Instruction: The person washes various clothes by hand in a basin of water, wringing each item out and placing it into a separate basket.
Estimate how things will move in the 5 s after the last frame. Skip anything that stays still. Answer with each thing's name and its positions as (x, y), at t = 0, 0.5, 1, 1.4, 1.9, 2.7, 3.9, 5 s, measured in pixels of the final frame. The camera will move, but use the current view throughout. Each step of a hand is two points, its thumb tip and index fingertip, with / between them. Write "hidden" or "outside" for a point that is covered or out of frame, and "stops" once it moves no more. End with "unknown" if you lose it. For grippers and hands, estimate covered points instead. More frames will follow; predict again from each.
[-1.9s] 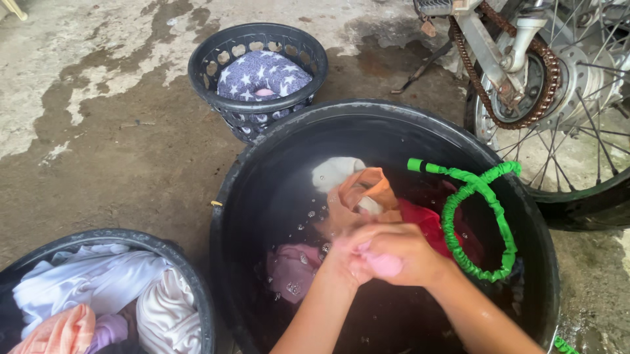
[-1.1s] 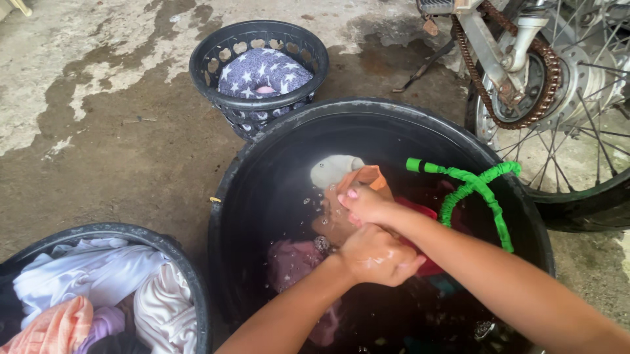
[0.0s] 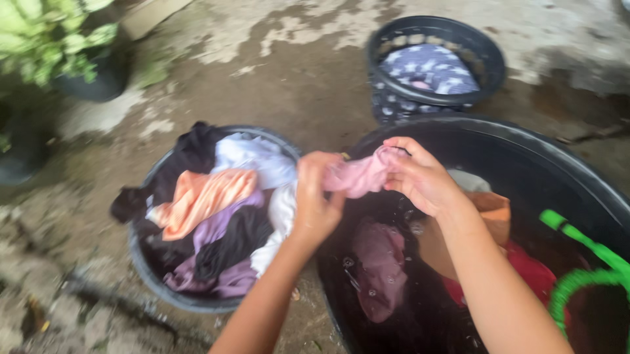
light pink garment: (362, 174) (200, 228) (209, 228) stops
pink underwear with pale blue patch: (379, 267) (379, 267) (379, 267) (379, 267) (361, 266) (378, 240) (455, 224) (461, 226)
left hand: (342, 187)/(339, 161) (196, 261)/(189, 229) (213, 257)/(200, 230) (310, 232)/(323, 220) (377, 250)/(387, 232) (397, 208)/(403, 200) (372, 187)/(355, 196) (385, 222)/(389, 179)
right hand: (392, 156)/(386, 145) (234, 217)/(231, 205) (285, 222)/(273, 197) (368, 210)/(366, 201) (389, 254)/(396, 232) (380, 275)/(375, 261) (576, 211)/(573, 189) (604, 213)/(610, 188)

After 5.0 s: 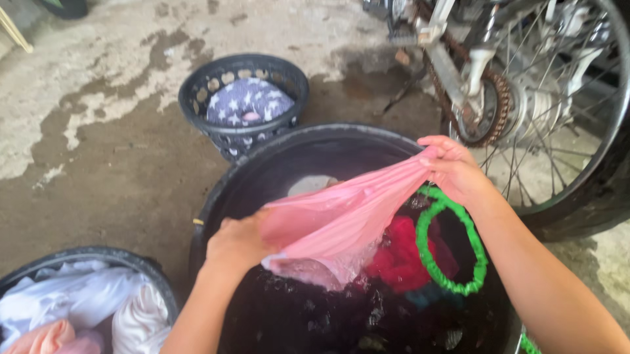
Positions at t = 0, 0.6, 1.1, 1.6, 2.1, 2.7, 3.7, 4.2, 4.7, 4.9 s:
pink underwear with pale blue patch: (340, 221) (345, 216) (305, 237) (316, 250) (304, 245) (288, 274) (288, 254) (302, 263) (309, 239) (314, 251)
left hand: (280, 250)/(268, 208) (342, 204)/(338, 194) (272, 283)/(260, 279) (283, 267)/(276, 262) (250, 264)/(254, 259) (262, 304)/(255, 274) (297, 279)/(288, 267) (297, 258)/(300, 255) (265, 225)/(264, 214) (289, 253)/(294, 242)
right hand: (425, 161)/(421, 142) (347, 197)/(336, 166) (346, 254)/(331, 230) (331, 217)/(326, 216) (336, 212)/(324, 205) (331, 283)/(306, 237) (308, 274)/(285, 229) (324, 292)/(300, 246) (356, 224)/(351, 206) (339, 257)/(329, 221)

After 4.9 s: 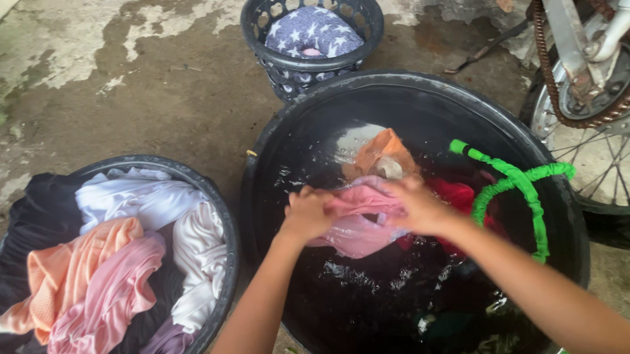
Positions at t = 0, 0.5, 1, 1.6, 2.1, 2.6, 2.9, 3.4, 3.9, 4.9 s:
pink underwear with pale blue patch: (361, 214) (358, 223) (395, 196) (380, 222) (441, 190) (443, 191) (433, 212) (425, 225) (425, 240) (414, 248)
left hand: (335, 212)/(341, 201) (338, 230)/(334, 220) (417, 161)/(415, 164) (381, 178)/(415, 189) (407, 147)/(455, 150) (453, 191)/(456, 193) (495, 273)/(498, 274) (479, 270)/(487, 268) (459, 288)/(464, 287) (415, 204)/(422, 208)
right hand: (386, 225)/(381, 185) (376, 237)/(368, 206) (374, 218)/(383, 187) (404, 238)/(387, 211) (445, 200)/(464, 188) (441, 150)/(434, 162) (415, 194)/(399, 201) (399, 211)/(401, 217) (400, 224)/(406, 231) (408, 298)/(407, 272)

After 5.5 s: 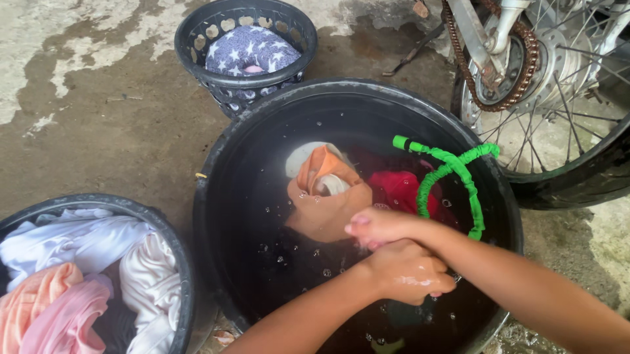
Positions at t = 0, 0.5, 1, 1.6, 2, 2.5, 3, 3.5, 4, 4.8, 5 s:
pink underwear with pale blue patch: (389, 251) (339, 177) (112, 213) (64, 321) (85, 307) (73, 307) stops
orange underwear: (327, 197) (327, 197) (327, 197) (327, 197) (327, 197) (327, 197) (327, 197) (338, 194) (342, 190) (356, 219) (370, 201)
left hand: (431, 294)/(433, 288) (344, 199)/(351, 191) (106, 259)/(25, 239) (4, 334)/outside (47, 324)/outside (139, 260)/(124, 234) (279, 211)/(278, 189) (335, 207)/(335, 184) (348, 216)/(343, 212) (331, 201)/(311, 205) (378, 207)/(365, 191)
right hand: (345, 227)/(358, 237) (346, 134)/(335, 153) (142, 181)/(140, 164) (62, 298)/(13, 275) (104, 311)/(54, 265) (169, 247)/(156, 231) (288, 195)/(286, 186) (363, 192)/(360, 173) (364, 226)/(364, 197) (405, 173)/(400, 164) (368, 174)/(358, 171)

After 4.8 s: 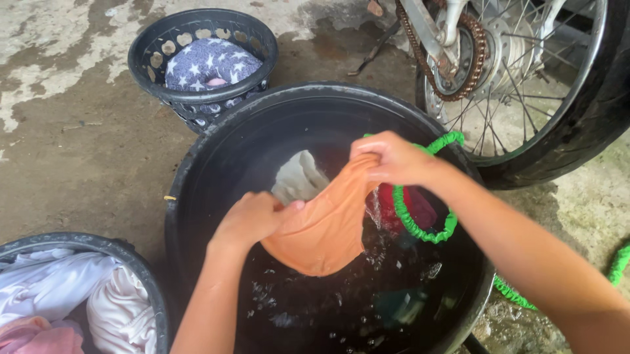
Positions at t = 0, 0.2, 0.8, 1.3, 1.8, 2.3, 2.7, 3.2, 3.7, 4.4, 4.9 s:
orange underwear: (323, 224) (332, 205) (325, 220) (322, 221) (317, 234) (317, 222) (322, 216) (341, 200) (357, 206) (370, 217) (369, 212)
left hand: (297, 209)/(279, 215) (340, 210)/(327, 196) (290, 228)/(277, 196) (324, 185)/(324, 183) (297, 228)/(296, 199) (284, 203)/(287, 211) (293, 233)/(265, 212) (309, 246)/(299, 210) (314, 217)/(327, 224) (331, 236)/(306, 200) (331, 232)/(319, 218)
right hand: (364, 173)/(358, 166) (329, 178)/(319, 176) (367, 213)/(365, 202) (327, 243)/(317, 215) (322, 228)/(310, 209) (352, 234)/(347, 213) (358, 177)/(353, 175) (382, 160)/(380, 147) (409, 170)/(392, 150) (438, 233)/(417, 216) (432, 216)/(380, 185)

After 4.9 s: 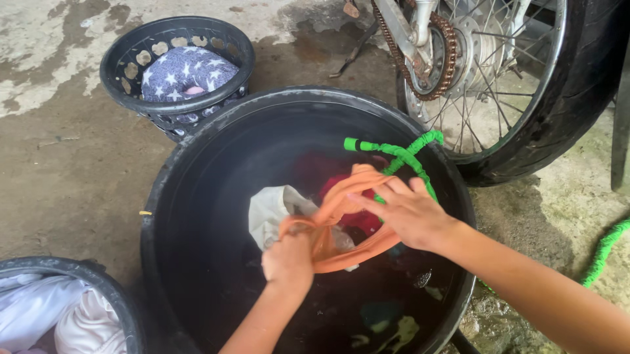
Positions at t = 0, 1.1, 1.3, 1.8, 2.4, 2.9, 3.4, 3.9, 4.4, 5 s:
orange underwear: (340, 221) (329, 202) (332, 201) (327, 206) (328, 198) (332, 208) (311, 224) (315, 216) (323, 177) (300, 221)
left hand: (305, 243)/(293, 228) (284, 188)/(279, 192) (277, 207)/(278, 201) (275, 191)/(285, 186) (282, 222)/(281, 183) (266, 221)/(280, 197) (284, 261)/(268, 218) (238, 240)/(252, 236) (240, 190)/(239, 184) (301, 252)/(289, 242)
right hand: (403, 223)/(350, 194) (411, 203)/(416, 202) (412, 197)/(414, 190) (402, 202)/(372, 190) (405, 200)/(375, 189) (411, 207)/(401, 213) (368, 230)/(368, 225) (385, 188)/(382, 180) (408, 114)/(409, 106) (313, 257)/(288, 224)

